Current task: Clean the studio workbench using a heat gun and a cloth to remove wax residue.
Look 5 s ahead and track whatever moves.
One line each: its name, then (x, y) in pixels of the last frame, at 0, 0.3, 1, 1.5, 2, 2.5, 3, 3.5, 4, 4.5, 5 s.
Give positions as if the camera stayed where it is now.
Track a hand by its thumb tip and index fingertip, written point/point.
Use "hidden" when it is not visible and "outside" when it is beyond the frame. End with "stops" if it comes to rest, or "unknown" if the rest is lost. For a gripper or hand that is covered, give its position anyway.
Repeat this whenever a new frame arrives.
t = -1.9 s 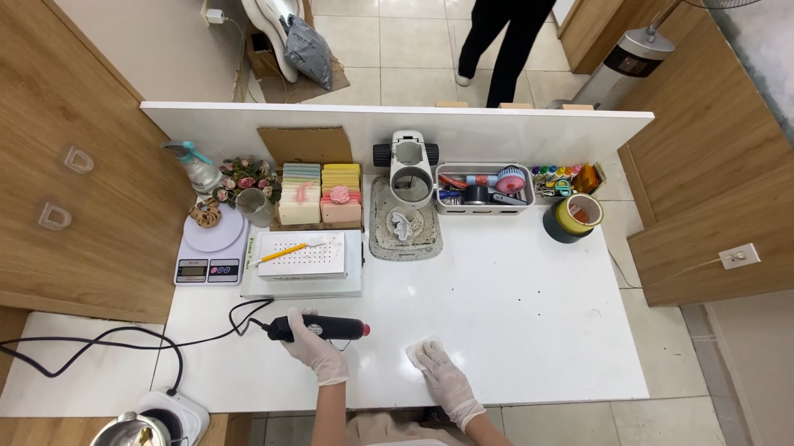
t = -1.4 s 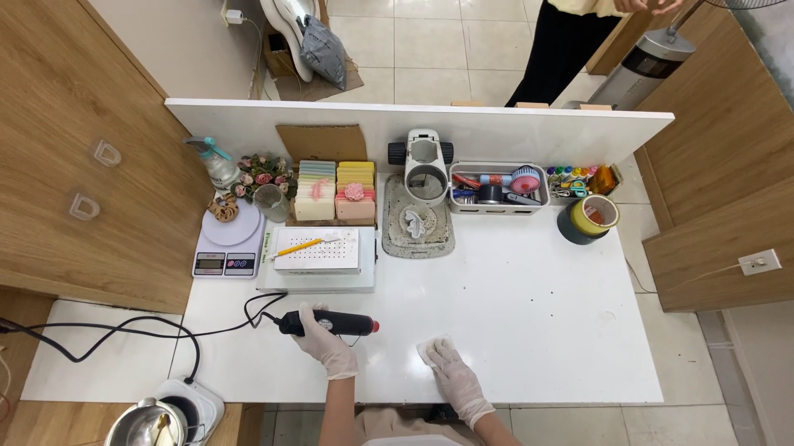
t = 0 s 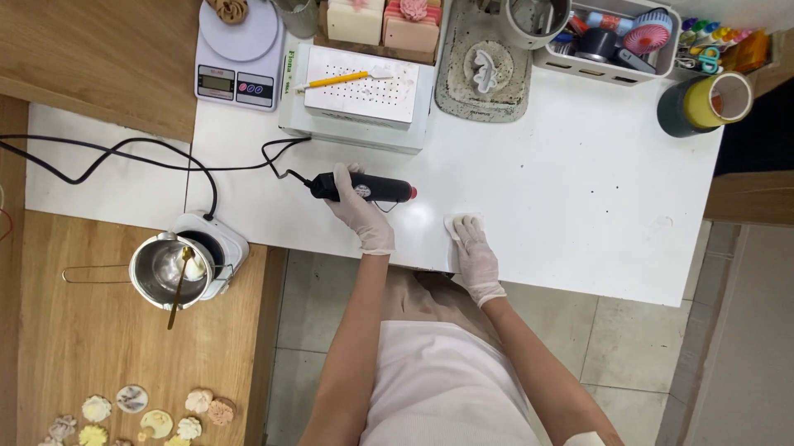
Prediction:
black heat gun with red tip: (363, 188) (359, 190) (358, 181) (364, 179) (369, 178) (387, 176) (381, 163) (377, 160) (362, 177) (360, 194) (353, 193)
small white cloth: (462, 225) (463, 159) (419, 210) (434, 172) (430, 195) (448, 214) (476, 201) (479, 201) (509, 191) (507, 209) (474, 153)
left hand: (339, 168)/(336, 169) (337, 174)/(340, 174) (335, 168)/(340, 167) (339, 166)/(344, 166) (346, 160)/(351, 160) (367, 158)/(362, 158) (365, 149)/(368, 150) (360, 143)/(362, 146) (342, 164)/(343, 163) (337, 184)/(333, 183) (325, 185)/(324, 183)
right hand: (457, 238)/(455, 220) (462, 170)/(464, 152) (433, 225)/(411, 202) (449, 187)/(428, 164) (434, 207)/(426, 183) (449, 236)/(444, 211) (501, 202)/(488, 194) (495, 193)/(488, 187) (509, 193)/(508, 189) (519, 199)/(521, 191) (471, 161)/(472, 150)

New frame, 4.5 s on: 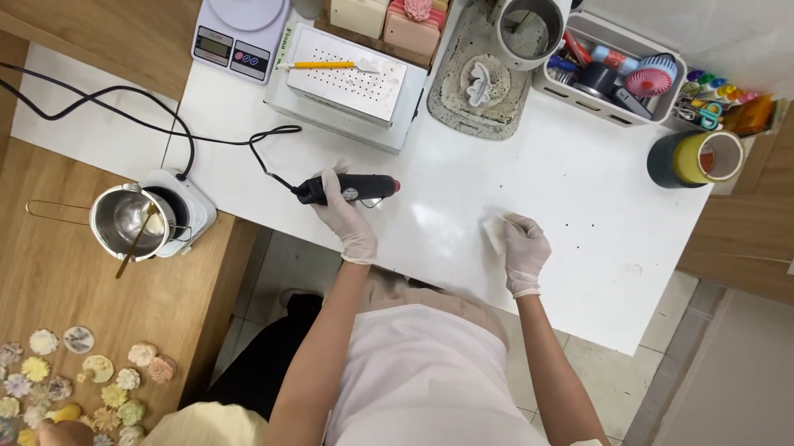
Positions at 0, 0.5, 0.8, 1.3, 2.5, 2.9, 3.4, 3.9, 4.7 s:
black heat gun with red tip: (349, 188) (341, 186) (320, 180) (306, 178) (326, 168) (352, 167) (360, 171) (367, 169) (360, 159)
small white cloth: (495, 232) (473, 170) (453, 156) (401, 172) (412, 199) (434, 213) (458, 223) (457, 227) (433, 217)
left hand: (327, 174)/(325, 172) (313, 173)/(315, 170) (294, 162)/(299, 159) (281, 165)/(288, 163) (295, 150)/(309, 151) (337, 145)/(334, 147) (343, 150)/(341, 152) (360, 149)/(358, 149) (349, 140)/(349, 140)
right hand: (508, 224)/(513, 217) (468, 178)/(471, 166) (448, 162)/(445, 151) (407, 189)/(392, 170) (415, 221)/(402, 197) (438, 233)/(424, 208) (459, 247)/(447, 223) (454, 249)/(446, 224) (434, 241)/(422, 216)

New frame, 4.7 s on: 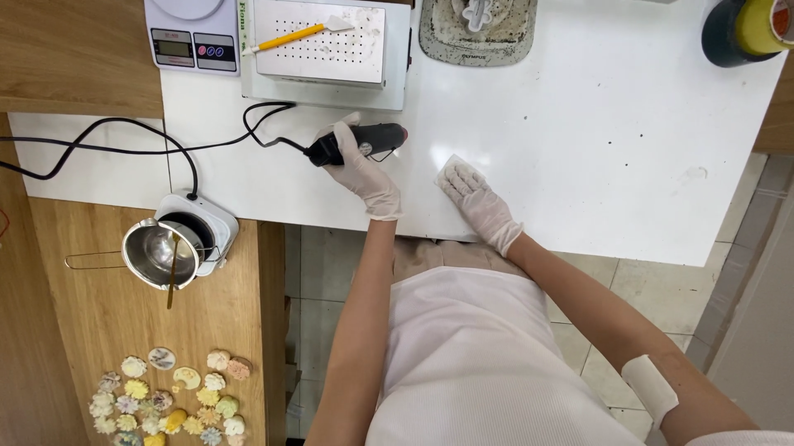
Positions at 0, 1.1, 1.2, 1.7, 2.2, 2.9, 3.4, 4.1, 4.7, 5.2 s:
black heat gun with red tip: (359, 142) (313, 128) (320, 127) (337, 116) (380, 125) (407, 189) (446, 205) (466, 205) (466, 209) (457, 200)
small white cloth: (455, 175) (425, 123) (436, 106) (455, 105) (482, 201) (551, 233) (568, 247) (565, 253) (593, 271) hidden
left hand: (340, 126)/(341, 125) (287, 118)/(290, 117) (299, 117)/(299, 115) (314, 106)/(317, 105) (363, 109)/(361, 107) (379, 166)/(379, 166) (414, 187)/(419, 183) (443, 187)/(441, 183) (444, 190)/(439, 187) (437, 179)/(435, 177)
right hand: (462, 200)/(442, 177) (428, 151)/(419, 118) (434, 129)/(424, 95) (448, 129)/(447, 95) (481, 226)/(481, 197) (558, 251)/(552, 228) (576, 259)/(574, 243) (570, 266)/(570, 250) (611, 289)/(597, 266) unknown

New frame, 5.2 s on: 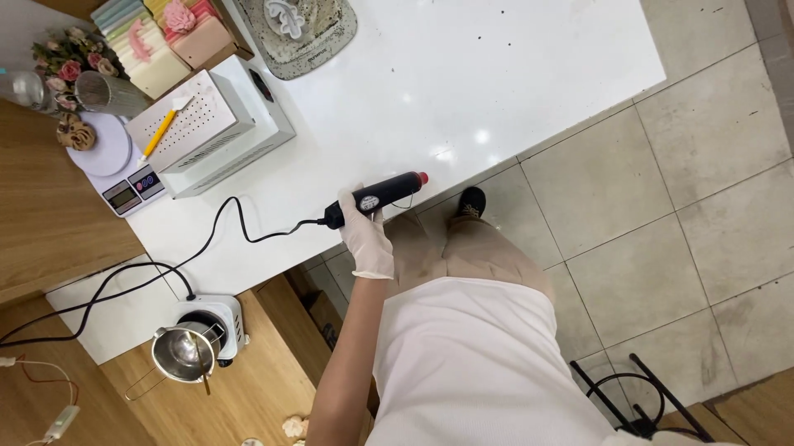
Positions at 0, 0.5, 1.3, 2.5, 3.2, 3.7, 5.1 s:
black heat gun with red tip: (376, 197) (373, 197) (389, 174) (391, 174) (376, 183) (375, 182) (341, 186)
small white cloth: hidden hidden (544, 189) (522, 179) (528, 135) (491, 146) (446, 168)
left hand: (341, 192)/(349, 189) (340, 191)/(348, 186) (357, 169)/(365, 166) (359, 167)/(368, 164) (343, 181)/(347, 179) (337, 182)/(347, 179) (305, 185)/(318, 178)

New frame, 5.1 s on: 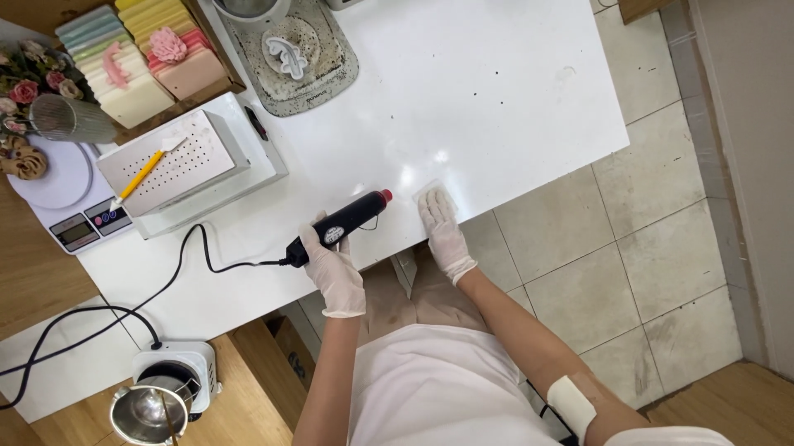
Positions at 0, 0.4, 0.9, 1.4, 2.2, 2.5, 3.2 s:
black heat gun with red tip: (340, 225) (328, 215) (319, 206) (319, 209) (389, 198) (385, 194) (376, 204)
small white cloth: (433, 199) (439, 196) (474, 181) (426, 168) (492, 122) stops
left hand: (304, 227)/(314, 217) (288, 213)/(306, 202) (283, 204)/(295, 196) (277, 215)/(295, 202) (358, 213)/(362, 210) (362, 203)/(360, 196) (355, 211)/(352, 203)
right hand: (445, 230)/(426, 196) (459, 222)/(438, 184) (477, 204)/(458, 170) (433, 185)/(422, 161) (577, 51)/(581, 55) (576, 39)/(590, 41) (583, 34)/(586, 36)

